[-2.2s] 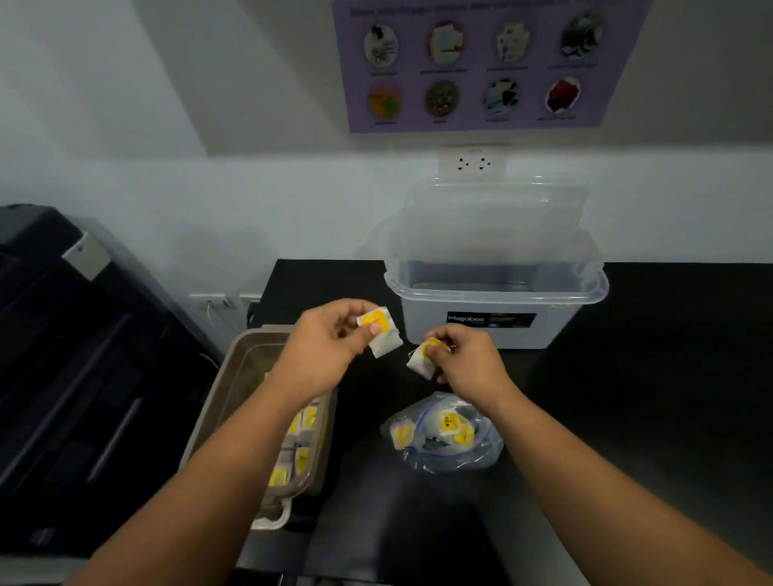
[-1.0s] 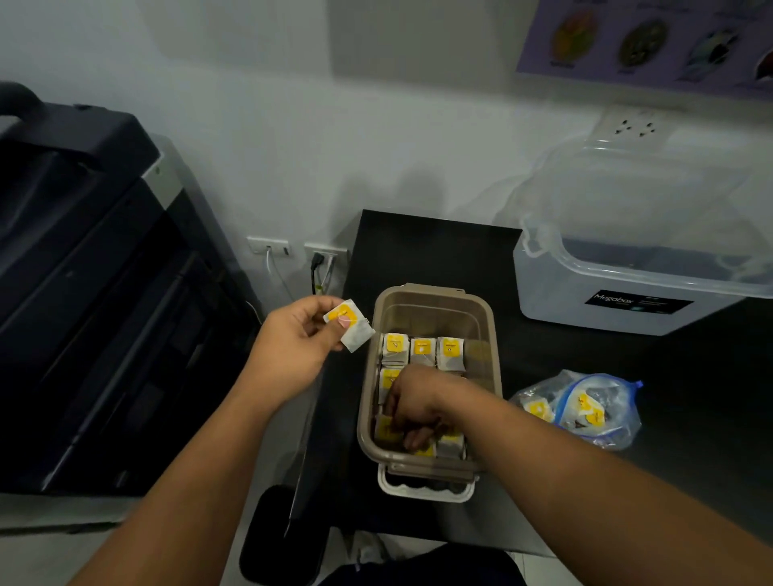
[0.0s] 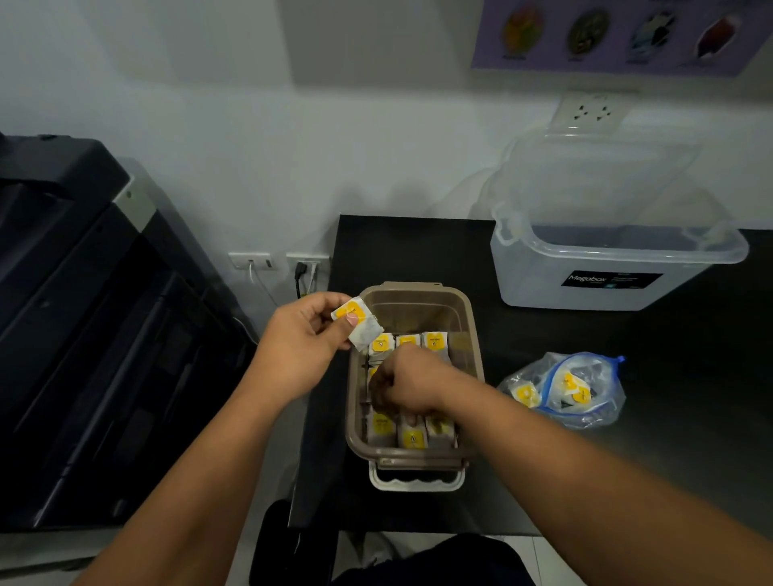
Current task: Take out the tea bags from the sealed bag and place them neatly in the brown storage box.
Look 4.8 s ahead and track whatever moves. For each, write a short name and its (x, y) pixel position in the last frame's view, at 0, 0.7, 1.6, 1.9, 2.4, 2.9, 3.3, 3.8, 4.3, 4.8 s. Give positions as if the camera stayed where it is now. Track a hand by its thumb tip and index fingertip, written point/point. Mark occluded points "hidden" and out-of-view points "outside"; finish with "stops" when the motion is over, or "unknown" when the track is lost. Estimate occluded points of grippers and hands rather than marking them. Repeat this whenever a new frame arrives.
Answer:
clear zip bag with blue seal: (568, 390) (568, 390) (568, 390) (568, 390) (568, 390) (570, 381) (578, 382) (619, 391) (620, 384) (620, 384)
tea bag with yellow tag: (358, 321) (382, 361) (381, 378) (380, 384) (380, 384) (380, 384) (380, 384) (380, 384) (380, 384) hidden
tea bag with yellow tag: hidden hidden hidden hidden hidden hidden hidden hidden (488, 309) (403, 373)
tea bag with yellow tag: hidden hidden hidden hidden hidden hidden hidden (593, 385) (561, 311) (504, 306)
left hand: (354, 316)/(358, 302) (357, 325)/(359, 310) (356, 325)/(352, 315) (404, 280)/(399, 268) (598, 356)/(600, 353) (557, 376)/(551, 373) (557, 368)/(552, 369) (576, 340)/(577, 337) (477, 309)/(475, 305) (383, 367)/(385, 372)
right hand: (390, 398)/(382, 395) (396, 350)/(384, 342) (382, 398)/(383, 396) (432, 320)/(422, 317) (596, 346)/(595, 343) (576, 393)/(575, 384) (578, 387)/(571, 382) (595, 372)/(610, 370) (563, 316)/(569, 310) (503, 311)/(508, 302)

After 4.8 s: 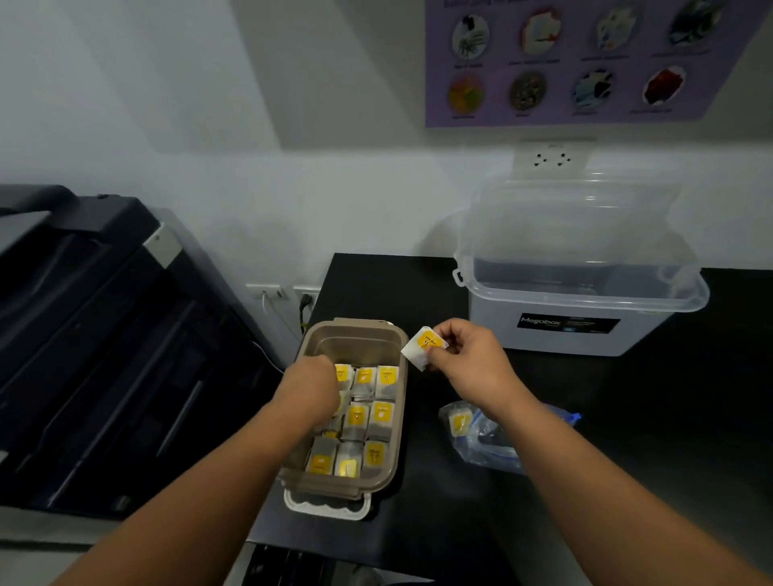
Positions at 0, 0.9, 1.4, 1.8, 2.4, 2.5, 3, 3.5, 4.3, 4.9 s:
clear zip bag with blue seal: (495, 440) (495, 440) (495, 440) (495, 440) (495, 440) (495, 440) (495, 440) (495, 440) (512, 432) (530, 441)
tea bag with yellow tag: (338, 404) hidden hidden (333, 419) stops
tea bag with yellow tag: (424, 347) (444, 356) (441, 358) (404, 358) (353, 356) (358, 370) hidden hidden (340, 379) (340, 379)
tea bag with yellow tag: (520, 433) (520, 433) (520, 433) (520, 433) (520, 433) (520, 433) (520, 433) (520, 433) (518, 432) (522, 387)
left hand: (321, 397)/(322, 401) (321, 406)/(323, 413) (320, 411)/(321, 414) (391, 348)/(394, 353) (345, 364)/(350, 368) (344, 372)/(351, 378) (346, 376)/(349, 379) (369, 332)/(372, 337) (486, 424)/(483, 405) (506, 387)/(503, 376)
right hand: (425, 351)/(426, 343) (448, 358)/(446, 353) (444, 362)/(442, 355) (412, 356)/(407, 351) (396, 348)/(407, 334) (391, 361)/(405, 345) (395, 369)/(405, 353) (481, 368)/(474, 365) (528, 431)/(529, 426) (513, 392)/(517, 389)

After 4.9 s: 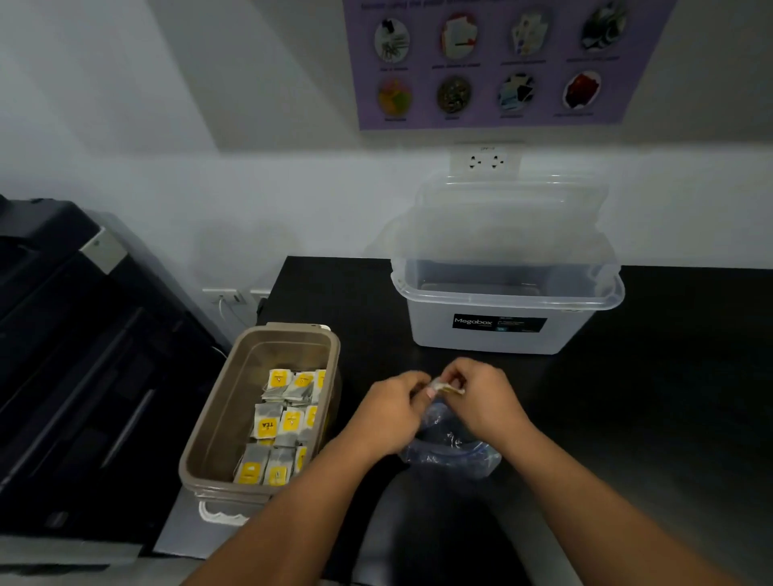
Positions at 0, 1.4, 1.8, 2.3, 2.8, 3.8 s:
clear zip bag with blue seal: (447, 441) (392, 431) (392, 431) (392, 431) (441, 441) (463, 425)
tea bag with yellow tag: (447, 388) (258, 418) (258, 417) (261, 422) stops
tea bag with yellow tag: (394, 424) (394, 424) (394, 424) (394, 424) (403, 425) (420, 427)
left hand: (432, 387)/(432, 377) (225, 368)/(223, 347) (224, 369)/(223, 348) (264, 336)/(264, 315) (422, 415)/(416, 394) (405, 412)/(411, 415)
right hand: (441, 393)/(441, 389) (267, 415)/(265, 406) (266, 421)/(264, 404) (303, 339)/(287, 336) (437, 425)/(434, 428) (431, 427)/(433, 430)

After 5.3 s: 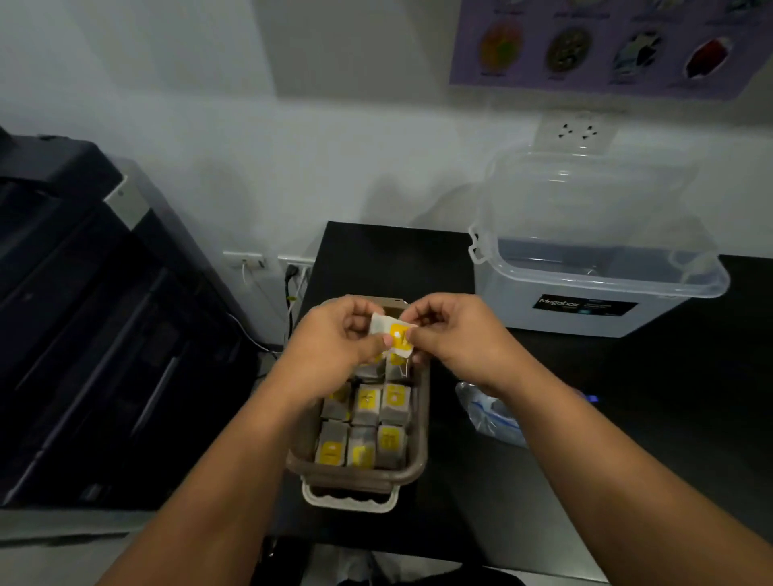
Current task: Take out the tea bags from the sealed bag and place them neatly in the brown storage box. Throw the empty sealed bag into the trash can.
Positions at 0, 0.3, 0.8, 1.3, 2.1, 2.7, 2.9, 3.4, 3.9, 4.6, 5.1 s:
clear zip bag with blue seal: (501, 414) (501, 414) (501, 414) (501, 414) (501, 414) (532, 416) (531, 418) (516, 347) outside outside (252, 568)
tea bag with yellow tag: (394, 335) (355, 384) (332, 441) (333, 441) (336, 441) (336, 441) (336, 441) hidden hidden hidden hidden
left hand: (392, 341)/(386, 318) (323, 337)/(322, 319) (311, 343)/(312, 332) (313, 348)/(307, 332) (412, 307)/(407, 282) (519, 435)/(504, 375) (514, 408)/(507, 401) (497, 353)/(467, 320) outside outside outside/(227, 580)
right hand: (408, 335)/(401, 325) (362, 363)/(350, 368) (333, 421)/(327, 428) (334, 422)/(325, 425) (434, 335)/(419, 324) (541, 433)/(542, 374) (547, 422)/(536, 386) (508, 343)/(505, 315) outside outside (295, 541)/(316, 534)

